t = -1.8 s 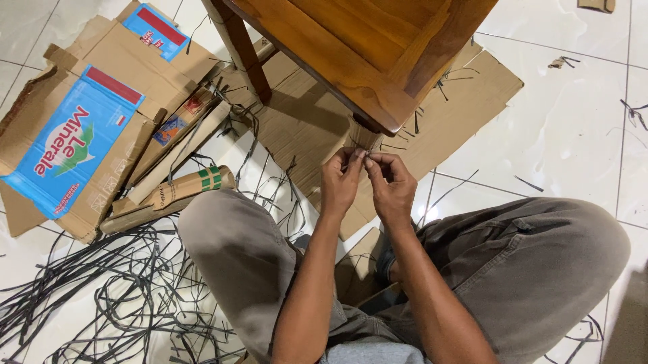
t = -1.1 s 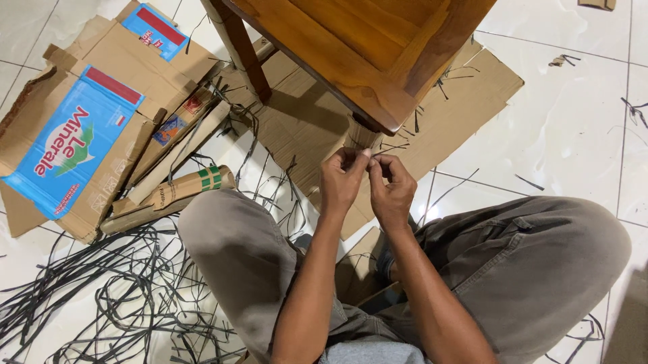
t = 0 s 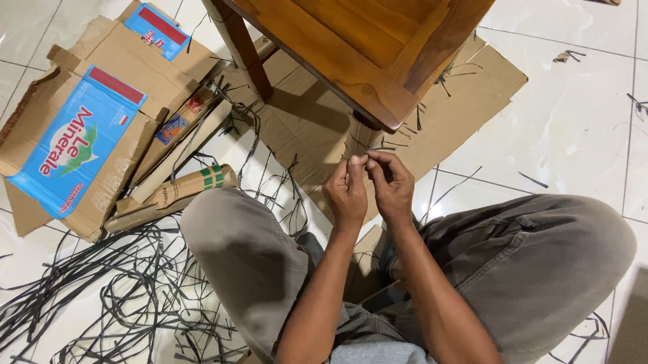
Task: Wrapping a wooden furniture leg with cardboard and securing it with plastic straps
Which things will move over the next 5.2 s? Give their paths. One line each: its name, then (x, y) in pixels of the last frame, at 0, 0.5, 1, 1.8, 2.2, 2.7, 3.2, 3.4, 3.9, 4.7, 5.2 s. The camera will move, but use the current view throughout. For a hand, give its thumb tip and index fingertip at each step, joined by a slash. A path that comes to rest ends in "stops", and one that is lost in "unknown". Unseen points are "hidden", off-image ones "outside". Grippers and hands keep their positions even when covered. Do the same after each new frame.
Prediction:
black plastic strap: hidden hidden hidden hidden hidden hidden hidden hidden hidden (335, 215) (342, 161)
left hand: (354, 158)/(368, 162) (366, 158)/(364, 155) (358, 154)/(357, 153) (351, 136)/(355, 141) (354, 136)/(355, 142) (355, 149)/(355, 152) (372, 157)/(370, 159) (371, 156)/(368, 157) (357, 167)/(359, 172) (319, 204)/(317, 207) (348, 171)/(339, 172)
right hand: (370, 162)/(367, 152) (367, 159)/(364, 153) (367, 162)/(365, 158) (376, 170)/(369, 161) (378, 174)/(368, 171) (384, 180)/(371, 176) (379, 180)/(363, 178) (377, 182)/(362, 181) (357, 199)/(349, 200) (347, 219)/(343, 217) (352, 192)/(343, 187)

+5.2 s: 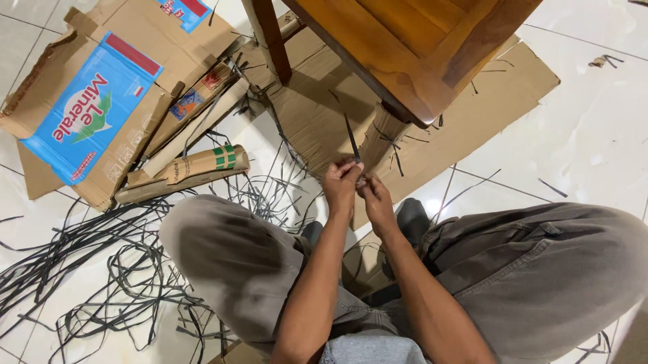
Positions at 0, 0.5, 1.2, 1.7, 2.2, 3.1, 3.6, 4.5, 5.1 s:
black plastic strap: (355, 154) (356, 171) (359, 192) (346, 188) (363, 169) (369, 176) (390, 137) (376, 148) (377, 165)
left hand: (361, 165)/(352, 165) (354, 172)/(351, 168) (303, 197)/(293, 193) (318, 173)/(316, 167) (367, 170)/(362, 164) (366, 165)/(363, 167) (361, 122)/(367, 126) (355, 142)/(352, 147) (367, 155)/(368, 160)
right hand: (364, 186)/(355, 181) (374, 195)/(372, 190) (368, 195)/(369, 194) (365, 195)/(363, 194) (366, 166)/(362, 171) (379, 173)/(379, 183) (420, 141)/(423, 149) (395, 141)/(396, 148) (386, 169)/(382, 167)

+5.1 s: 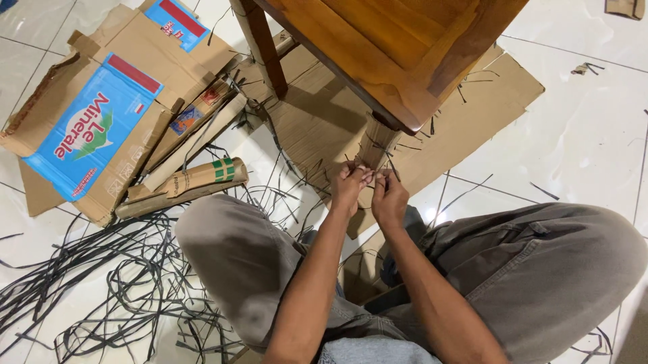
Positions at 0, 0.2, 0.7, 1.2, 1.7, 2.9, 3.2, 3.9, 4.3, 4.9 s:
black plastic strap: (373, 174) (369, 175) (361, 182) (364, 179) (366, 177) (372, 182) (372, 178) stops
left hand: (363, 165)/(364, 169) (372, 163)/(357, 163) (366, 178)/(365, 177) (367, 184)/(362, 181) (364, 181)/(362, 177) (369, 177)/(369, 176) (371, 176)/(370, 176) (358, 176)/(360, 180) (359, 161)/(351, 168) (366, 170)/(372, 168)
right hand: (381, 177)/(378, 176) (373, 181)/(369, 184) (358, 191)/(357, 189) (366, 173)/(368, 174) (368, 178)/(366, 177) (378, 192)/(377, 183) (377, 183)/(375, 179) (368, 178)/(367, 179) (372, 176)/(370, 176) (371, 177)/(374, 180)

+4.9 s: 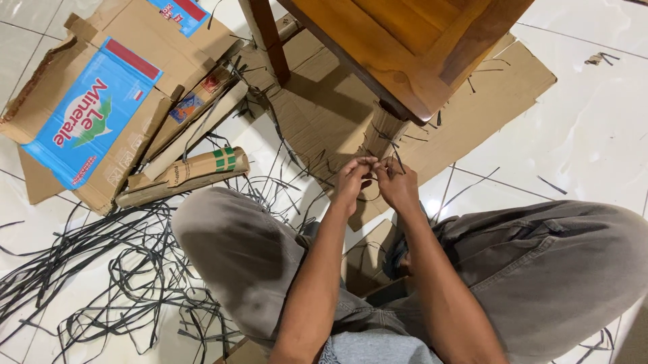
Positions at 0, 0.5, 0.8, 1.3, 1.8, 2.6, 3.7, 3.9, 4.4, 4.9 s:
left hand: (370, 163)/(376, 160) (372, 173)/(375, 167) (363, 171)/(364, 172) (356, 163)/(343, 169) (356, 159)/(350, 162) (354, 156)/(356, 159) (364, 155)/(362, 160) (367, 159)/(366, 165) (356, 146)/(366, 157) (368, 161)/(365, 173)
right hand: (375, 170)/(378, 173) (378, 169)/(377, 172) (380, 167)/(381, 166) (383, 164)/(386, 170) (406, 161)/(404, 162) (405, 144)/(405, 152) (379, 164)/(383, 160) (378, 167)/(378, 158) (378, 164)/(377, 161) (379, 166)/(375, 166)

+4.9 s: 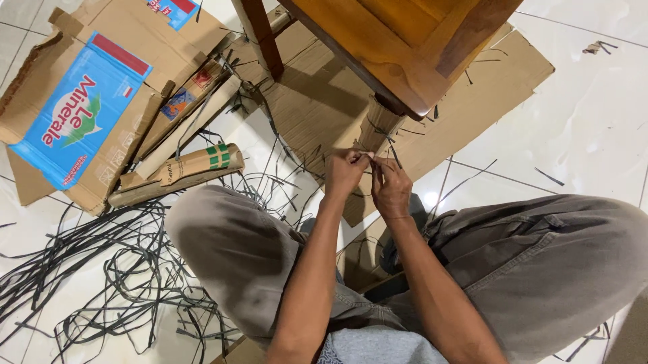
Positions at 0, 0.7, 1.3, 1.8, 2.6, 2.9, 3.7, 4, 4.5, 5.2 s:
left hand: (365, 159)/(362, 172) (368, 155)/(367, 163) (369, 155)/(367, 160) (369, 156)/(367, 162) (369, 157)/(374, 161) (370, 163)/(372, 160) (369, 162)/(370, 160) (370, 162)/(371, 158) (361, 152)/(358, 144) (363, 150)/(364, 150)
right hand: (376, 164)/(372, 164) (375, 163)/(374, 162) (378, 163)/(378, 160) (376, 164)/(371, 164) (379, 160)/(376, 159) (381, 162)/(376, 163) (380, 159)/(378, 163) (381, 157)/(380, 163) (390, 158)/(389, 160) (390, 159)/(390, 164)

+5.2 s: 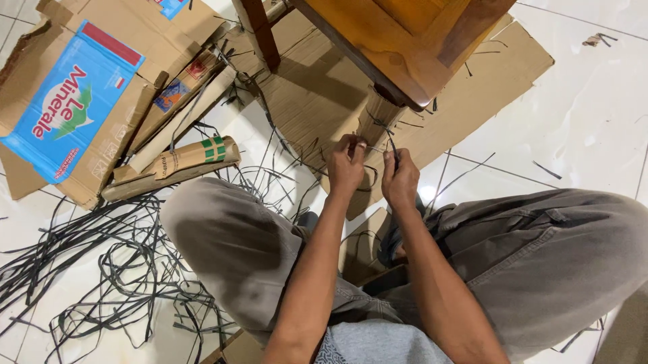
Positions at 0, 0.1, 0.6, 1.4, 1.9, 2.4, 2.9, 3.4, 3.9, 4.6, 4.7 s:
black plastic strap: hidden hidden hidden (350, 189) (340, 177) (343, 176) (337, 172) (358, 163) (366, 170) stops
left hand: (361, 144)/(363, 144) (359, 144)/(361, 144) (354, 139)/(356, 141) (339, 192)/(339, 189) (325, 195)/(326, 184) (328, 177)/(332, 174) (332, 152)/(321, 143) (334, 142)/(326, 137) (357, 132)/(357, 148) (338, 146)/(340, 151) (338, 154)/(338, 161)
right hand: (389, 154)/(388, 158) (391, 152)/(390, 158) (395, 160)/(395, 165) (367, 192)/(366, 194) (358, 193)/(357, 195) (357, 179)/(355, 183) (348, 172)/(344, 177) (398, 173)/(394, 177) (398, 153)/(397, 153) (383, 156)/(383, 161) (384, 159)/(384, 162)

